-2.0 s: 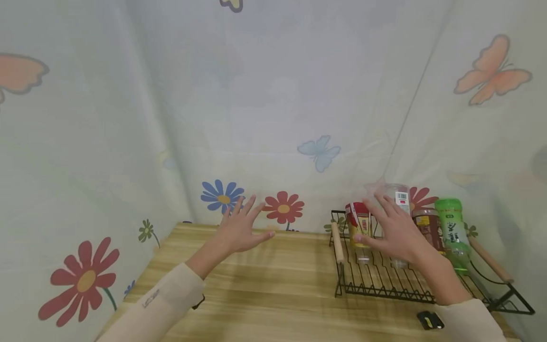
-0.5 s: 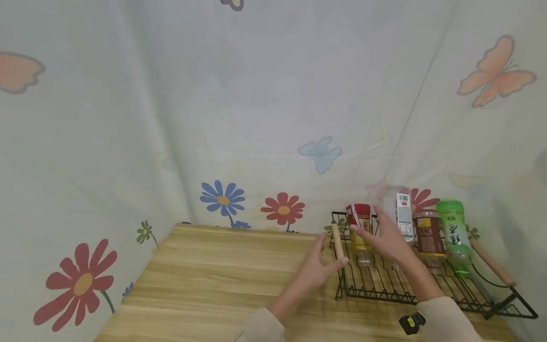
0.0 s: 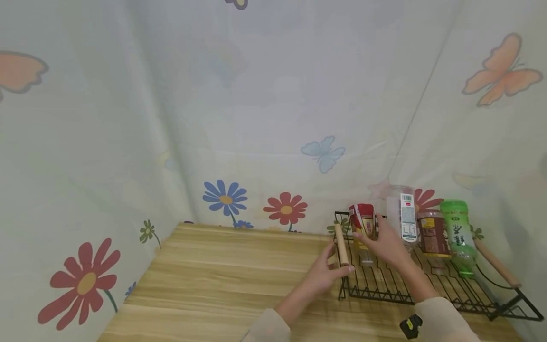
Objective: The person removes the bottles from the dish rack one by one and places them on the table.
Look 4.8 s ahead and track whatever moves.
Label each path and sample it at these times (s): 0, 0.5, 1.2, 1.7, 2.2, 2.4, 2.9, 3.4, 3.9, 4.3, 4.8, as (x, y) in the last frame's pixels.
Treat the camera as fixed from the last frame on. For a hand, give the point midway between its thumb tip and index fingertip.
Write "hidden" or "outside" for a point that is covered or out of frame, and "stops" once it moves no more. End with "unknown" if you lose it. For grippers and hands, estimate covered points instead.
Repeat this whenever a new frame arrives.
red and yellow labeled bottle: (363, 228) (363, 228) (364, 227) (363, 227) (363, 228) (363, 227) (362, 223) (353, 215) (331, 231) (327, 238) (323, 235)
left hand: (335, 250) (337, 252) (337, 252) (338, 252) (338, 253) (338, 252) (338, 252) (327, 235) (323, 225) (318, 236) (316, 235)
right hand: (359, 222) (357, 230) (359, 233) (359, 234) (359, 234) (358, 234) (356, 230) (350, 223) (331, 232) (327, 237) (324, 235)

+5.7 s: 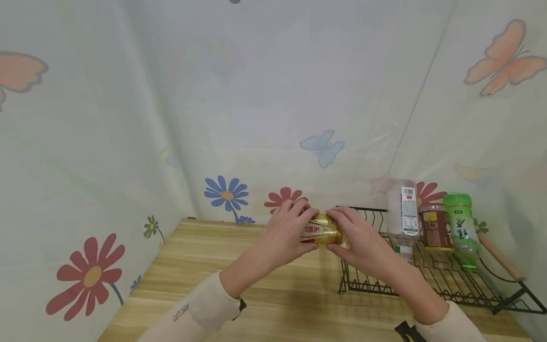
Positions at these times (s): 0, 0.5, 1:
red and yellow labeled bottle: (318, 229) (300, 220) (288, 214)
left hand: (312, 230) (295, 221) (282, 215)
right hand: (319, 230) (330, 225) (352, 222)

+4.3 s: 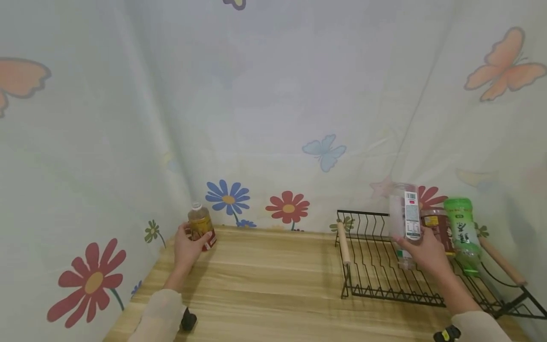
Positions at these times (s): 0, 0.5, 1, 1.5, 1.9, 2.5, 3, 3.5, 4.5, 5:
clear bottle with white label: (405, 222) (405, 223) (405, 222) (406, 222) (405, 220) (403, 209) (377, 205) (333, 218) (321, 241) (321, 242)
left hand: (197, 227) (198, 228) (198, 228) (198, 228) (198, 228) (194, 208) (248, 207) (292, 219) (302, 236) (304, 239)
right hand: (398, 230) (399, 231) (398, 231) (398, 232) (400, 228) (400, 216) (379, 213) (346, 224) (328, 239) (327, 241)

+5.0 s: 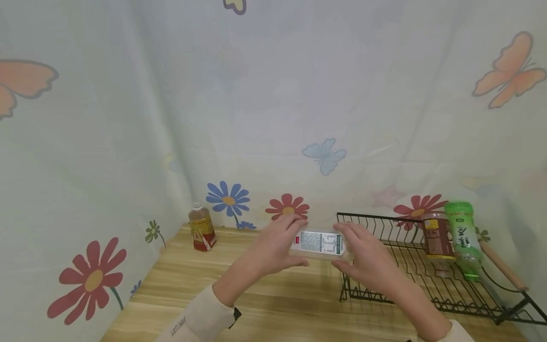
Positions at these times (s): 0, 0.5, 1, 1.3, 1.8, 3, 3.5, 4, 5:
clear bottle with white label: (320, 243) (318, 246) (316, 248) (316, 250) (315, 252) (252, 201) (233, 208) (229, 215) (229, 218)
left hand: (303, 241) (309, 245) (307, 247) (307, 249) (306, 249) (247, 209) (232, 213) (227, 222) (227, 226)
right hand: (326, 243) (324, 246) (321, 248) (320, 249) (319, 248) (415, 209) (429, 220) (428, 224) (431, 232)

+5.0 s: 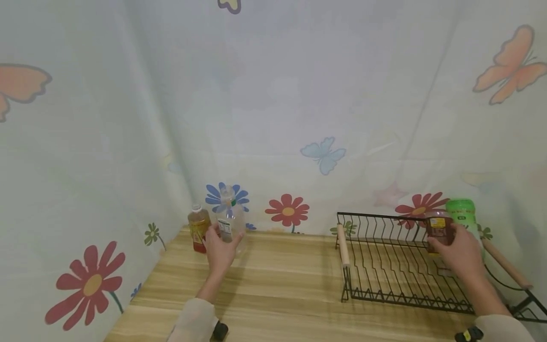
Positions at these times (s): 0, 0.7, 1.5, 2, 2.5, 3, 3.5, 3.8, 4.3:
brown labeled bottle: (441, 237) (433, 235) (432, 236) (433, 236) (432, 236) (431, 230) (421, 217) (389, 207) (350, 215)
left hand: (227, 227) (226, 228) (226, 229) (226, 229) (226, 230) (226, 231) (227, 230) (250, 227) (295, 229)
right hand: (433, 230) (432, 236) (428, 239) (429, 239) (428, 240) (424, 231) (412, 216) (386, 209) (351, 217)

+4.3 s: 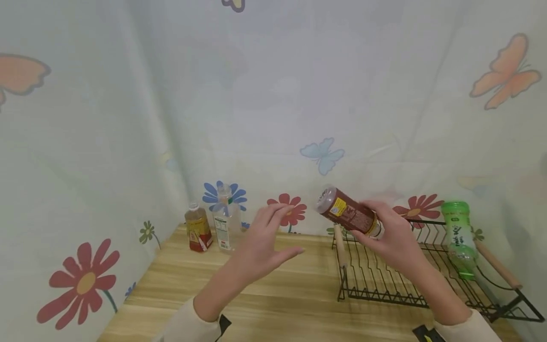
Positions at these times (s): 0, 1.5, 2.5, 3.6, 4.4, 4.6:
brown labeled bottle: (350, 214) (328, 243) (328, 243) (301, 231) (261, 215) (257, 218)
left hand: (294, 228) (317, 241) (319, 242) (294, 231) (258, 214) (253, 216)
right hand: (350, 217) (323, 242) (322, 242) (348, 228) (410, 212) (417, 213)

